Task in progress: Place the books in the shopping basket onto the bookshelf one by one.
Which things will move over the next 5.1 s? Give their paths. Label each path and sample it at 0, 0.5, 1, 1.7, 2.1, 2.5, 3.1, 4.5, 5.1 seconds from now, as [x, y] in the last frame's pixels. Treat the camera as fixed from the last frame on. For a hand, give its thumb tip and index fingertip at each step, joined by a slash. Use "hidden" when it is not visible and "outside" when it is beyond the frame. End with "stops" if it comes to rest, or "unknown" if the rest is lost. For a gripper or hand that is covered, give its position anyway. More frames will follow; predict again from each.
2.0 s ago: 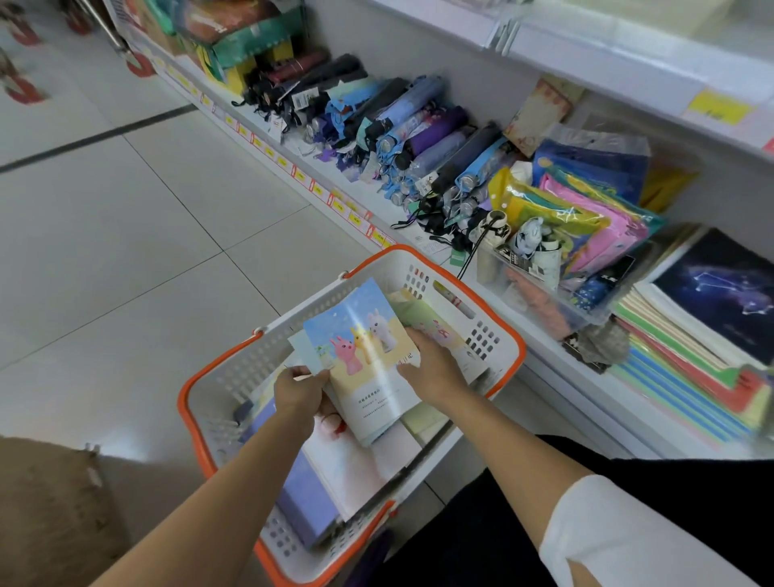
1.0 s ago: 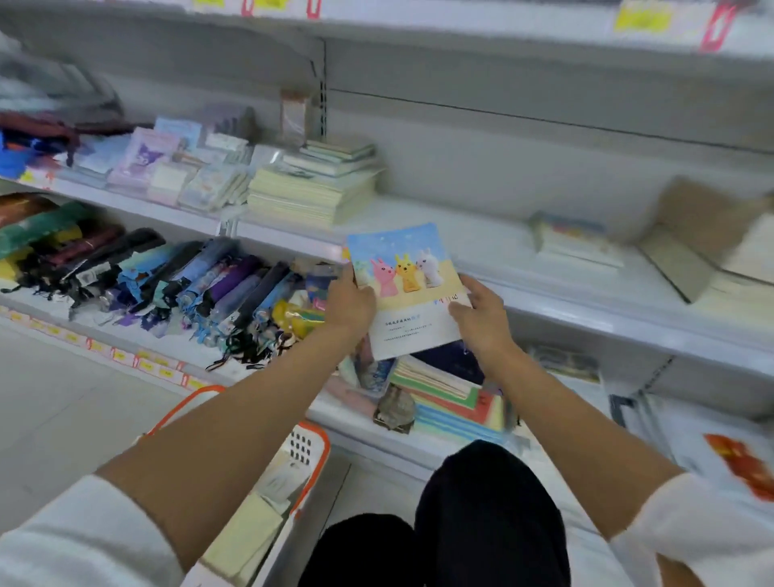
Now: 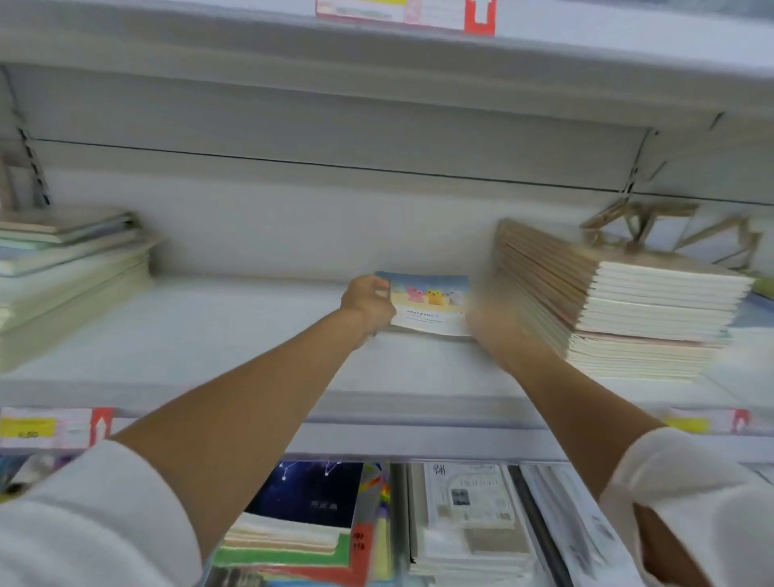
blue notebooks with three cartoon animals: [428, 304] [419, 300] [419, 299] [415, 297] [409, 301] stops
left hand: [388, 315]/[392, 290] [394, 328]/[383, 308] [389, 328]/[378, 306] [370, 314]/[363, 306] [130, 431]/[105, 460] outside unknown
right hand: [472, 318]/[470, 307] [445, 330]/[445, 317] [452, 341]/[457, 313] [450, 314]/[459, 293] [260, 381]/[253, 382] outside outside unknown

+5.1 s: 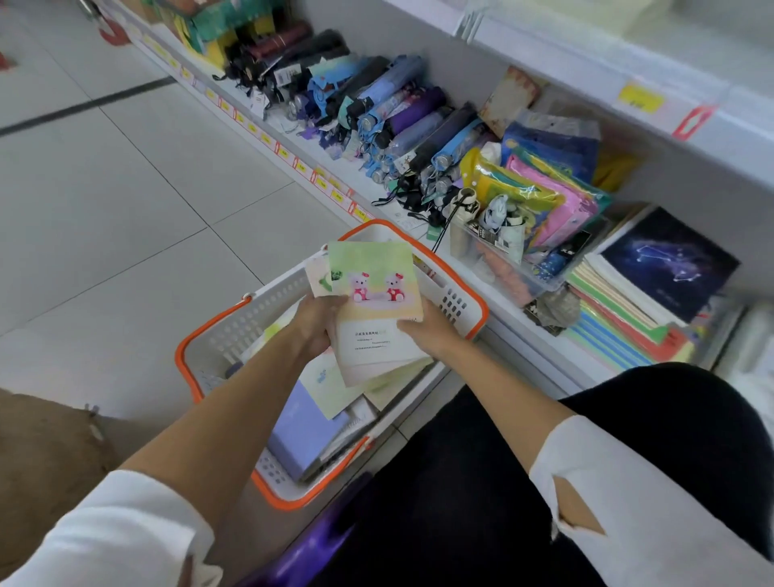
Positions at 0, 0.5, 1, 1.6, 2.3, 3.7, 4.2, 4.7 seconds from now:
pink fruit and green mouse notebooks: [375, 309] [521, 229] outside outside outside outside stops
yellow cartoon English notebooks: [393, 385] [393, 385] [393, 385] [393, 385] [393, 385] [393, 385] [393, 385] [371, 332]
left hand: [351, 302]/[353, 291] [482, 234]/[489, 204] outside outside outside outside [531, 196]/[529, 195] [324, 317]/[319, 322]
right hand: [396, 324]/[397, 310] [563, 262]/[554, 221] outside outside outside outside [595, 191]/[588, 194] [390, 335]/[391, 325]

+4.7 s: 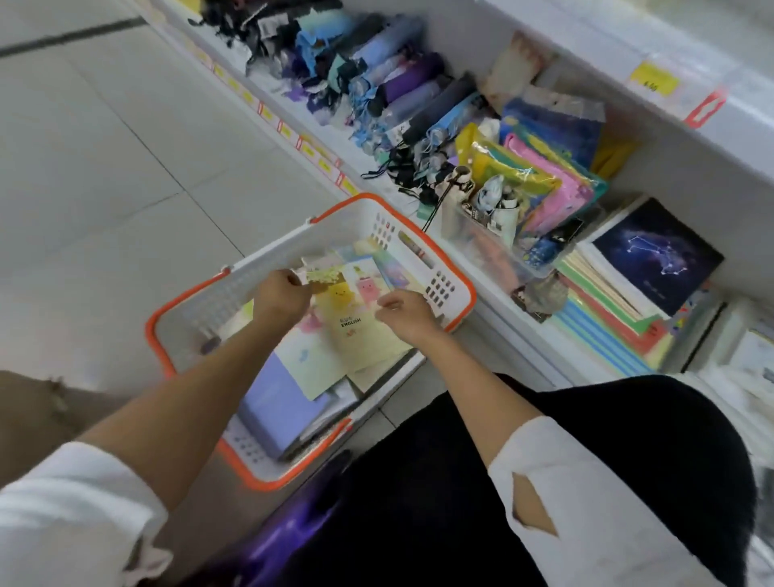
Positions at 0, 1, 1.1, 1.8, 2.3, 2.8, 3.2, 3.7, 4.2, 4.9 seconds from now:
yellow cartoon English notebooks: [357, 315] [327, 304] [335, 293] [620, 185] outside outside outside outside outside outside
left hand: [308, 295]/[302, 300] [317, 305]/[311, 304] [314, 293]/[306, 283] [614, 171]/[634, 152] outside outside outside outside outside [553, 159]/[548, 151]
right hand: [376, 317]/[377, 306] [345, 339]/[347, 295] [372, 304]/[389, 268] [729, 223]/[703, 201] outside outside outside outside outside [630, 174]/[619, 185]

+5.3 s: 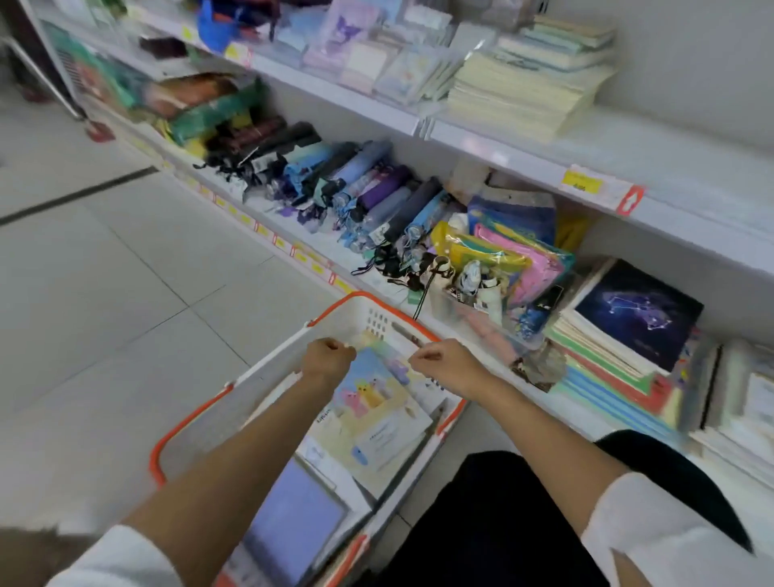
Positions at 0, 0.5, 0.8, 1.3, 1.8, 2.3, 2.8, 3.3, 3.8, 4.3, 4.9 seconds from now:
blue notebooks with three cartoon animals: [373, 409] [369, 403] [363, 403] [348, 407] [412, 329] [605, 239] outside outside outside outside outside
left hand: [347, 358]/[336, 361] [297, 437]/[302, 439] [305, 418]/[294, 418] [318, 415]/[308, 388] [375, 327]/[378, 306] [598, 223]/[616, 203] outside outside outside outside outside
right hand: [413, 364]/[417, 377] [353, 458]/[375, 418] [360, 453]/[358, 427] [367, 441]/[373, 417] [471, 354]/[461, 334] [687, 305]/[683, 275] outside outside outside outside outside

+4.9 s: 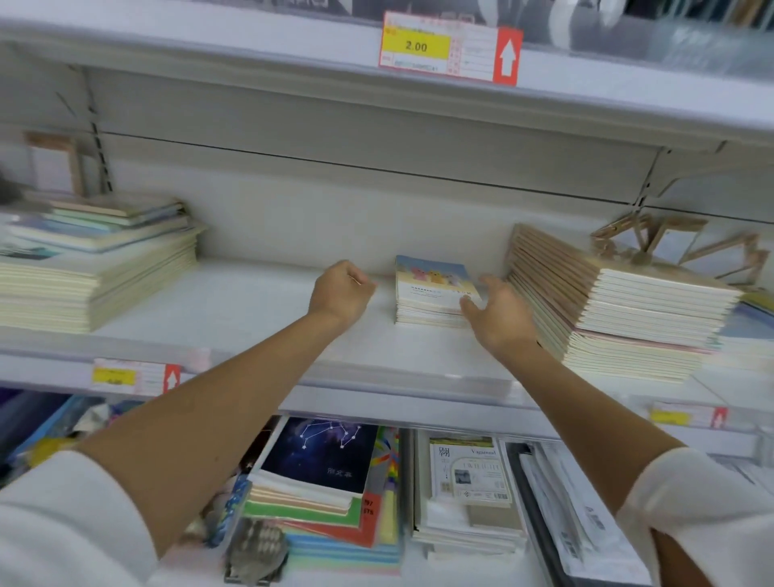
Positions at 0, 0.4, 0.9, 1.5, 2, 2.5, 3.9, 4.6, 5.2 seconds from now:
green and yellow notebooks with colorful bears: outside outside outside outside outside outside [322, 325] [448, 282] [439, 283]
left hand: [368, 285]/[366, 284] [198, 371]/[194, 374] outside outside outside outside [255, 359]/[246, 317] [410, 282]/[416, 274] [419, 304]/[402, 291]
right hand: [464, 298]/[482, 279] [287, 359]/[282, 351] outside outside outside outside [379, 359]/[377, 332] [485, 296]/[477, 292] [455, 305]/[469, 310]

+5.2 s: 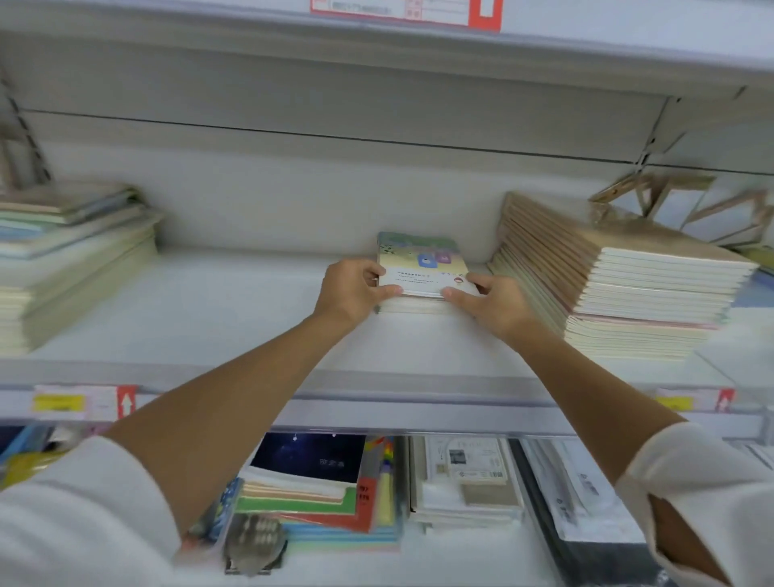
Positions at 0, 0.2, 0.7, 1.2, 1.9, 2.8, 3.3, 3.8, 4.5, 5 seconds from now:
pale pink and yellow cartoon notebooks: hidden hidden hidden outside outside outside outside outside [51, 579] [415, 311]
left hand: [401, 292]/[383, 278] [399, 289]/[381, 275] [236, 307]/[231, 314] outside outside outside outside outside [71, 422]/[92, 413] [362, 324]/[344, 284]
right hand: [442, 290]/[457, 293] [438, 285]/[456, 278] [374, 281]/[369, 281] outside outside outside outside outside [279, 453]/[262, 414] [477, 315]/[463, 294]

